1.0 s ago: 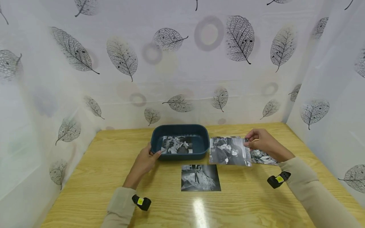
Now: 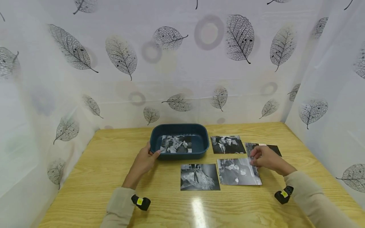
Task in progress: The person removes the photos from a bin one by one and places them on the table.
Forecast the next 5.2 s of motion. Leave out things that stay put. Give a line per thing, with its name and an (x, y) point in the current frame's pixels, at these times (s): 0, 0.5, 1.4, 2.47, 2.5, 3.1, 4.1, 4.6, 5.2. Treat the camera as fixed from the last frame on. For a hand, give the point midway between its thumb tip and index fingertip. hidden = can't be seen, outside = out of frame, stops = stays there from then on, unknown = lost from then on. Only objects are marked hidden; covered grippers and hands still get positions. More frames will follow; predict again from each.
right hand: (251, 161) (250, 164) (250, 165) (228, 138) (226, 137) (199, 131) (186, 140) (184, 143) (187, 137)

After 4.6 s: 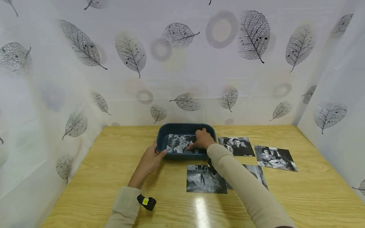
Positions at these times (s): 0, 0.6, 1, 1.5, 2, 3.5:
black-and-white photo of a group of people: (182, 144) (183, 143) (183, 142) (185, 139) (194, 135) hidden
right hand: (191, 143) (194, 137) (195, 134) (199, 131) (207, 126) unknown

